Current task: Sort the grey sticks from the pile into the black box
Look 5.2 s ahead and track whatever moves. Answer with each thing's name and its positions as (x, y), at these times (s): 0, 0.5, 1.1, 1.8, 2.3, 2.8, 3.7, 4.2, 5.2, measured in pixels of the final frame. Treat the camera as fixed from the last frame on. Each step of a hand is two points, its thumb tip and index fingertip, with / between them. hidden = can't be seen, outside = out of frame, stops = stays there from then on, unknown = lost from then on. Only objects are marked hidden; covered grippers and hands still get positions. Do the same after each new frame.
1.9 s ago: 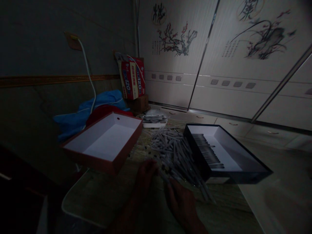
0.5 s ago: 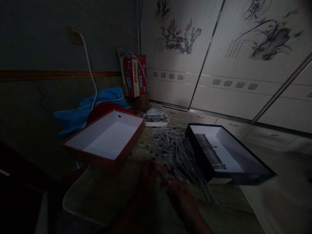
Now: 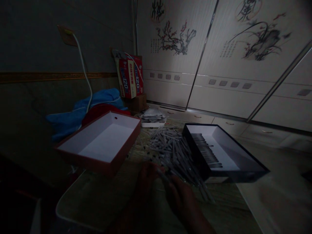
grey stick: (165, 177) (174, 174) (204, 143) hidden hidden hidden hidden hidden hidden
grey stick: hidden hidden hidden hidden hidden hidden (211, 186) (202, 183) (189, 179)
left hand: (156, 166)/(157, 167) (159, 167)/(159, 164) (158, 165)/(159, 165) (159, 165)/(160, 166) (160, 165)/(159, 166) (159, 166)/(159, 167) (158, 167)/(159, 168) (162, 173)/(163, 172) (165, 175)/(167, 172)
right hand: (170, 184)/(166, 183) (184, 181)/(181, 186) (210, 146)/(209, 148) (207, 144)/(208, 141) unknown

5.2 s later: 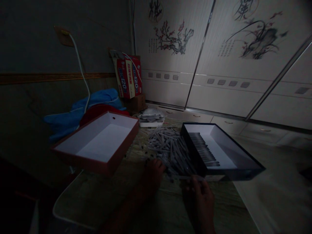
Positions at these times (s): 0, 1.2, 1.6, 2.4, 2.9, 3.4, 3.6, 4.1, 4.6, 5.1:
grey stick: (186, 177) (192, 182) (181, 185) (186, 176) (184, 177) (181, 178) stops
thin pen refill: hidden hidden (154, 158) (160, 179) (162, 178) hidden hidden hidden hidden hidden
left hand: (163, 174)/(165, 172) (159, 168)/(162, 168) (150, 162)/(152, 161) (151, 182)/(153, 180) (155, 181)/(156, 178) (160, 164)/(163, 157) (156, 162)/(164, 155) (152, 180)/(157, 177) (162, 174)/(161, 171) (166, 178)/(163, 176)
right hand: (194, 178)/(192, 179) (194, 178)/(192, 184) (171, 187)/(169, 186) (194, 177)/(190, 177) (190, 177)/(186, 177) (184, 179)/(182, 179) (185, 179)/(183, 178) (190, 179)/(190, 179) (189, 179)/(190, 179) (188, 178)/(187, 177)

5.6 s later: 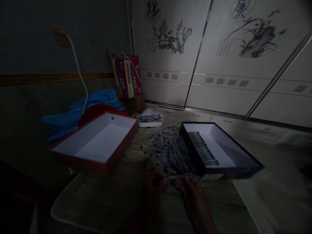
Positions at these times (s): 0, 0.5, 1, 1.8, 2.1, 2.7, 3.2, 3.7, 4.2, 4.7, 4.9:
grey stick: (179, 177) (179, 177) (179, 177) (180, 178) (180, 178) (180, 178) (180, 179) (180, 180) (174, 179) (148, 168) (149, 166)
left hand: (167, 179)/(165, 178) (166, 178)/(166, 176) (165, 180)/(166, 185) (166, 179)/(167, 184) (167, 183)/(168, 179) (166, 182)/(166, 186) (165, 181)/(166, 189) (163, 188)/(166, 188) (164, 184)/(169, 181) (148, 174)/(150, 169) (147, 173)/(148, 168)
right hand: (186, 178)/(185, 177) (187, 177)/(185, 176) (186, 178)/(185, 177) (186, 178)/(185, 177) (186, 178)/(185, 177) (185, 178)/(184, 177) (184, 180)/(183, 178) (183, 180)/(181, 178) (179, 181)/(177, 180) (172, 181)/(169, 182) (169, 177)/(166, 176)

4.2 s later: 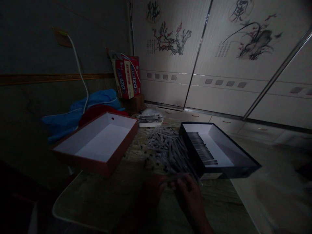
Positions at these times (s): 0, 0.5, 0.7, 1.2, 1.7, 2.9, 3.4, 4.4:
grey stick: (175, 177) (149, 167) (150, 165) (151, 165) (151, 164) (152, 157) hidden hidden
left hand: (165, 182)/(169, 180) (149, 173)/(150, 168) (148, 172)/(149, 168) (148, 174)/(150, 168) (145, 173)/(147, 168) (154, 164)/(152, 160) (149, 174)/(149, 178) (150, 179)/(153, 180)
right hand: (179, 179)/(177, 178) (172, 180)/(169, 181) (169, 175)/(166, 175) (173, 156)/(173, 153) (175, 158)/(176, 157) (178, 167)/(178, 165) (172, 170)/(173, 169) (169, 182)/(164, 181)

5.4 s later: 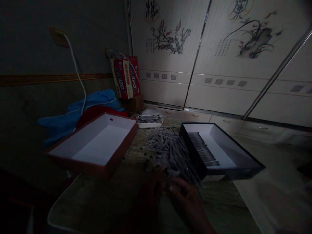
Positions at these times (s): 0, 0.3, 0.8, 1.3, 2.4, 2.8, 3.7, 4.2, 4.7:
grey stick: (174, 181) (193, 174) (200, 143) hidden hidden hidden hidden hidden hidden
grey stick: hidden hidden hidden hidden (201, 186) (187, 188) hidden hidden hidden
left hand: (163, 183)/(166, 170) (166, 185)/(166, 173) (161, 184)/(162, 178) (161, 185)/(162, 181) (162, 186)/(165, 184) (162, 188)/(165, 176) (158, 179)/(158, 176) (152, 173)/(152, 171) (146, 171)/(148, 171)
right hand: (171, 187)/(167, 184) (195, 177)/(191, 175) (203, 146)/(203, 145) (195, 144)/(194, 140) (205, 188)/(203, 188) (198, 207)/(194, 197) (194, 185)/(194, 183) (193, 193)/(191, 189) (174, 194)/(170, 190)

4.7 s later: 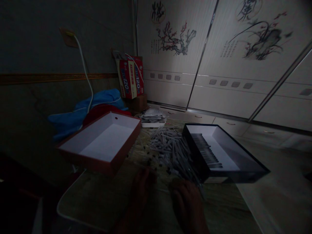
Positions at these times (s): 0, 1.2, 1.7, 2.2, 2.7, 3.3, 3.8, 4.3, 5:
grey stick: hidden hidden hidden hidden (186, 174) (175, 172) (171, 177) stops
left hand: (149, 169)/(150, 170) (153, 172)/(154, 172) (153, 172)/(153, 170) (149, 171)/(149, 167) (151, 171)/(151, 169) (155, 173)/(154, 171) (157, 173)/(156, 172) stops
right hand: (176, 192)/(172, 189) (177, 184)/(175, 176) (182, 177)/(176, 174) (188, 190)/(185, 183) (190, 188)/(183, 179) (178, 179)/(176, 182) (174, 181)/(172, 179) stops

